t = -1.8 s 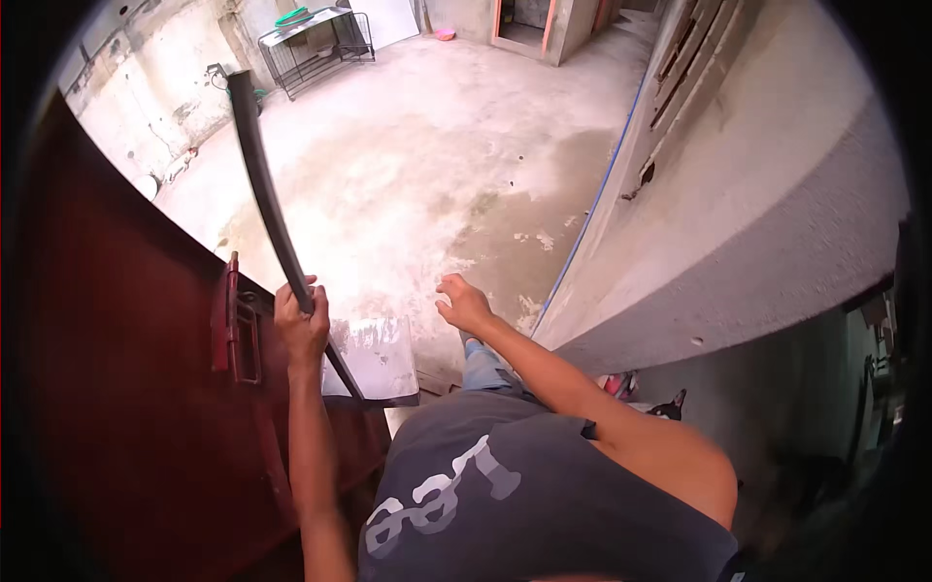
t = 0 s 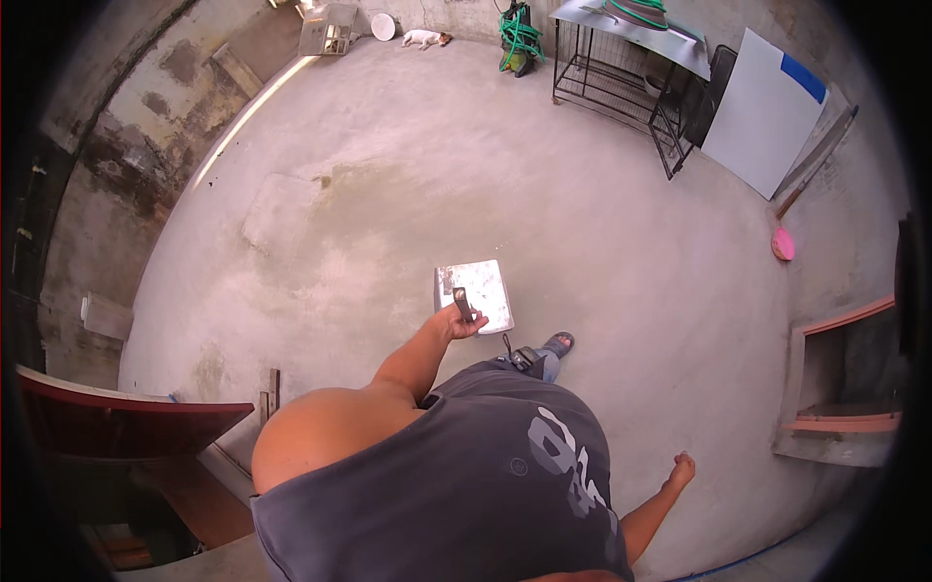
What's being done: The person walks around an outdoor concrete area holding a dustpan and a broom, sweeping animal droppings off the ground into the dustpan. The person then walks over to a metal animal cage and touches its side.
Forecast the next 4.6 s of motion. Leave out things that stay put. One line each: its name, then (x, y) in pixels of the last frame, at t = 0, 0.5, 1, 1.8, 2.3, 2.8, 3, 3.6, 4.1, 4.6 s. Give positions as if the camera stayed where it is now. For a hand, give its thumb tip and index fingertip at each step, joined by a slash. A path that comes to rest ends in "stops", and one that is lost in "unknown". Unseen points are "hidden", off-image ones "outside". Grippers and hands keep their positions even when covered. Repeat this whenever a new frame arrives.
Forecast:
long-handled metal dustpan: (473, 295) (624, 238) (696, 196) (714, 186) (742, 191) (775, 235) (770, 245) (752, 244) (739, 261) (710, 299)
stick broom with grey handle: (813, 167) (813, 167) (813, 167) (813, 167) (815, 179) (772, 179) (749, 180) (658, 188) (638, 218) (611, 243)
left hand: (473, 301)/(475, 307) (616, 239)/(618, 243) (680, 202)/(680, 203) (715, 196)/(716, 197) (768, 213)/(770, 215) (789, 243)/(793, 242) (779, 249)/(782, 244) (767, 240)/(770, 238) (766, 253)/(766, 251) (732, 306)/(736, 300)
right hand: (683, 452)/(681, 454) (697, 410)/(698, 410) (783, 332)/(781, 335) (814, 212)/(814, 212) (820, 171)/(818, 168) (777, 139)/(774, 138) (740, 128)/(736, 127) (686, 155)/(681, 157) (659, 178)/(654, 184) (632, 193)/(623, 198)

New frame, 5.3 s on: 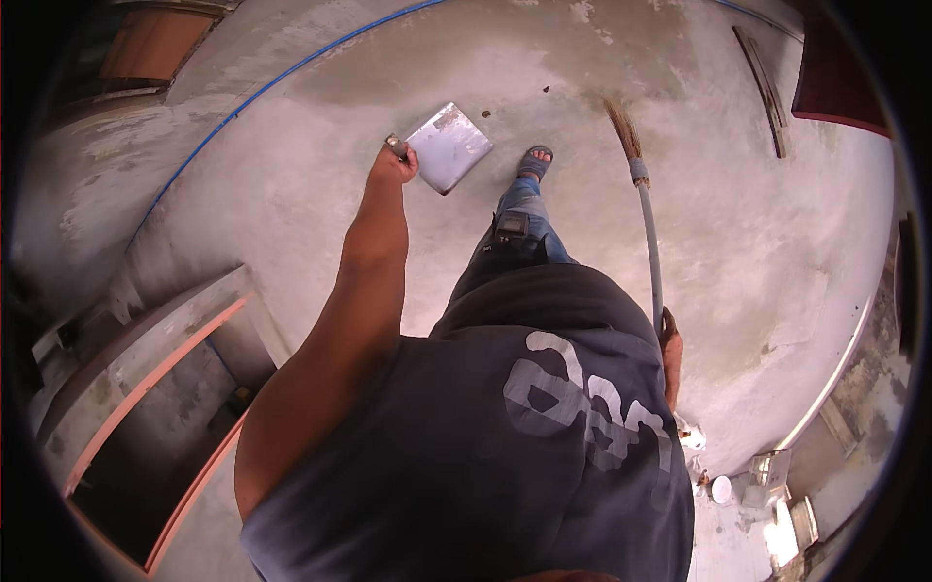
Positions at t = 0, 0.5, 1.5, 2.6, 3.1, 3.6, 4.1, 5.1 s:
long-handled metal dustpan: (446, 147) (469, 118) (458, 113) (454, 129) (450, 143) (438, 153) (437, 149) (441, 146)
stick broom with grey handle: (650, 236) (659, 200) (572, 167) (590, 127) (584, 110) (528, 147) (523, 165) (532, 143)
left hand: (402, 140)/(403, 145) (439, 114)/(442, 116) (442, 130)/(439, 136) (417, 169)/(418, 176) (423, 196)/(423, 203) (431, 194)/(433, 202) (434, 181)/(440, 187) (440, 182)/(444, 187)
right hand: (654, 332)/(667, 307) (665, 315)/(682, 292) (618, 263)/(620, 238) (628, 215)/(627, 190) (642, 205)/(638, 173) (627, 235)/(613, 196) (613, 233)/(593, 204) (608, 210)/(592, 180)

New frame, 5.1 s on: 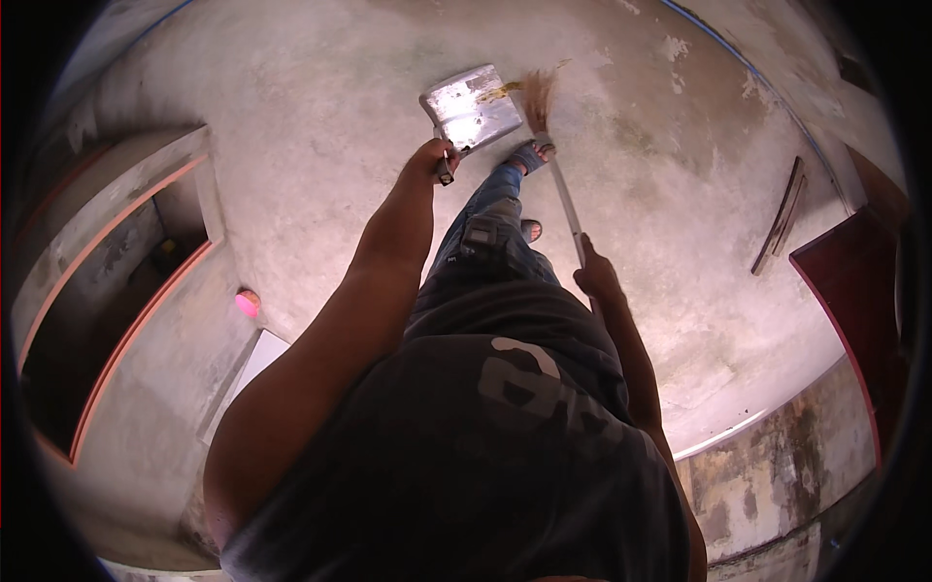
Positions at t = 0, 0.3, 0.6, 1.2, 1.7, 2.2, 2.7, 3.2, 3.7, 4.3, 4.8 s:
long-handled metal dustpan: (470, 111) (467, 109) (463, 112) (478, 138) (469, 137) (450, 147) (452, 144) (439, 145) (424, 144) (335, 166) (286, 186)
stick broom with grey handle: (565, 196) (627, 175) (555, 197) (726, 179) (573, 232) (555, 224) (642, 179) (598, 178) (493, 228) (468, 89) outside
left hand: (449, 145)/(451, 154) (453, 145)/(455, 152) (461, 150)/(460, 153) (439, 189)/(436, 196) (469, 168)/(470, 167) (456, 178)/(457, 177) (443, 164)/(440, 168) (428, 167)/(432, 169) (422, 175)/(420, 180) (372, 233)/(366, 242) (311, 209)/(307, 216)
right hand: (588, 273)/(591, 235) (634, 269)/(650, 231) (582, 273)/(583, 233) (707, 236)/(725, 210) (598, 310)/(600, 275) (577, 281)/(576, 246) (638, 234)/(650, 200) (612, 271)/(622, 230) (543, 306)/(538, 265) (546, 172)/(539, 146) outside

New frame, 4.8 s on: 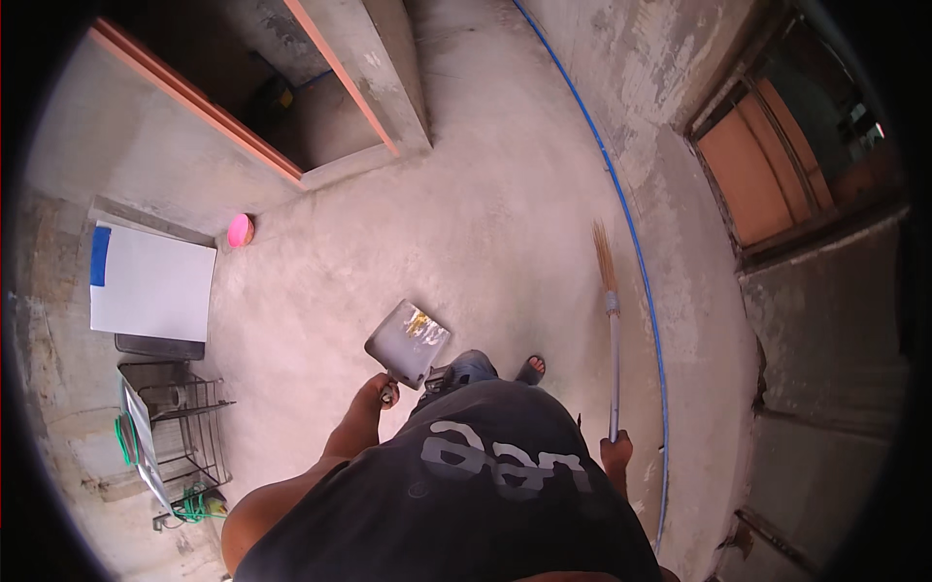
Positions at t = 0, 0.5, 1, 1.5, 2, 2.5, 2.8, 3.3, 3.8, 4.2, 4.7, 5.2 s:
long-handled metal dustpan: (408, 342) (447, 166) (473, 41) (455, 11) outside outside outside outside outside outside outside outside
stick broom with grey handle: (615, 356) (600, 180) (569, 97) (533, 15) outside outside outside outside outside outside outside outside
left hand: (396, 379)/(390, 381) (430, 214)/(425, 215) (457, 71)/(451, 70) (450, 24)/(447, 24) (455, 5)/(453, 5) outside outside outside outside (463, 0)/outside outside (448, 1)/(446, 0)
right hand: (608, 440)/(614, 438) (613, 234)/(618, 233) (583, 127)/(589, 121) (547, 27)/(551, 24) outside outside outside outside outside outside outside outside

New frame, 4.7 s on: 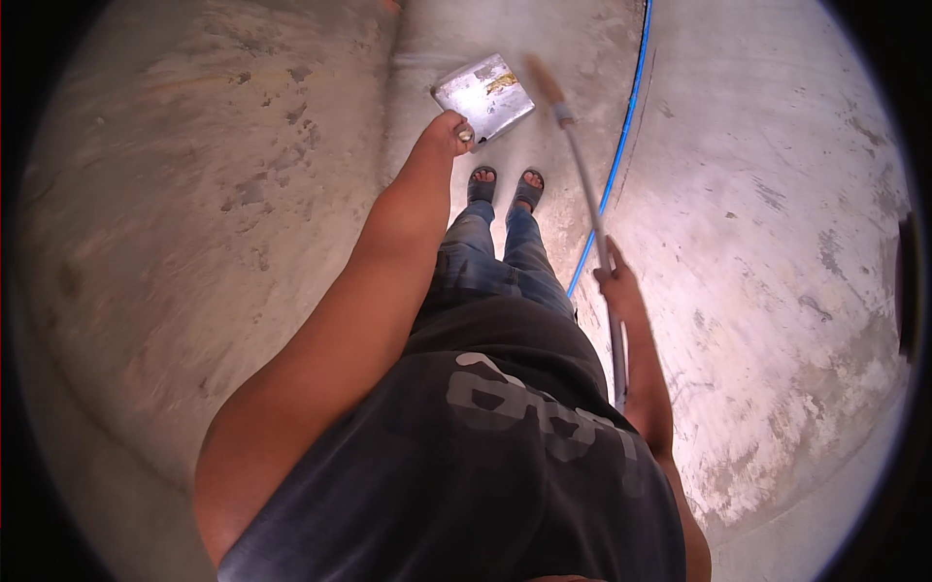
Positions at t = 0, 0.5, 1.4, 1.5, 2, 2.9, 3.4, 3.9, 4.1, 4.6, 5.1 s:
long-handled metal dustpan: (484, 99) (459, 108) (443, 109) (459, 106) (433, 102) outside outside outside outside outside outside
stick broom with grey handle: (585, 186) (569, 186) (603, 162) (618, 154) (577, 163) outside outside outside outside outside outside
left hand: (466, 116)/(464, 120) (445, 139)/(441, 143) (441, 137)/(440, 137) (454, 135)/(455, 136) (433, 140)/(433, 149) outside/(436, 2) outside outside outside outside outside
right hand: (599, 275)/(609, 244) (573, 243)/(580, 215) (608, 246)/(618, 211) (612, 224)/(626, 193) (613, 278)/(620, 235) (693, 65)/(697, 50) (658, 47)/(663, 42) (654, 24)/(663, 18) (649, 45)/(657, 40) (650, 51)/(657, 42) (648, 39)/(653, 35)

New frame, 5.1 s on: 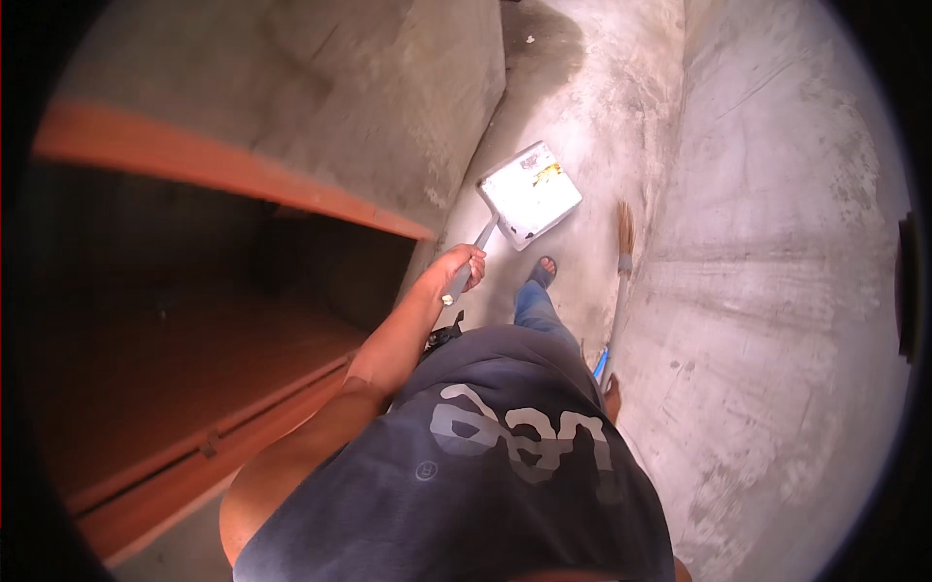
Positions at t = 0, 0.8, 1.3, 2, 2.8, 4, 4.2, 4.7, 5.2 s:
long-handled metal dustpan: (529, 194) (546, 129) (591, 96) (598, 35) (644, 14) (662, 13) stops
stick broom with grey handle: (619, 306) (655, 262) (699, 226) (729, 84) (739, 57) (728, 44) (741, 46) (735, 48) (717, 34)
small reddish-brown dropping: hidden hidden hidden (703, 46) (703, 46) (703, 46) (695, 42) (673, 34) (648, 25)
left hand: (482, 248)/(471, 249) (515, 176)/(506, 177) (565, 125)/(565, 130) (589, 49)/(591, 49) (648, 24)/(650, 23) (658, 18)/(662, 19) stops
right hand: (601, 382)/(618, 369) (646, 356)/(664, 338) (694, 299)/(705, 284) (748, 134)/(751, 126) (764, 83)/(763, 82) (757, 62)/(754, 65) (753, 62)/(754, 63) (757, 65)/(756, 68) (748, 53)/(743, 55)

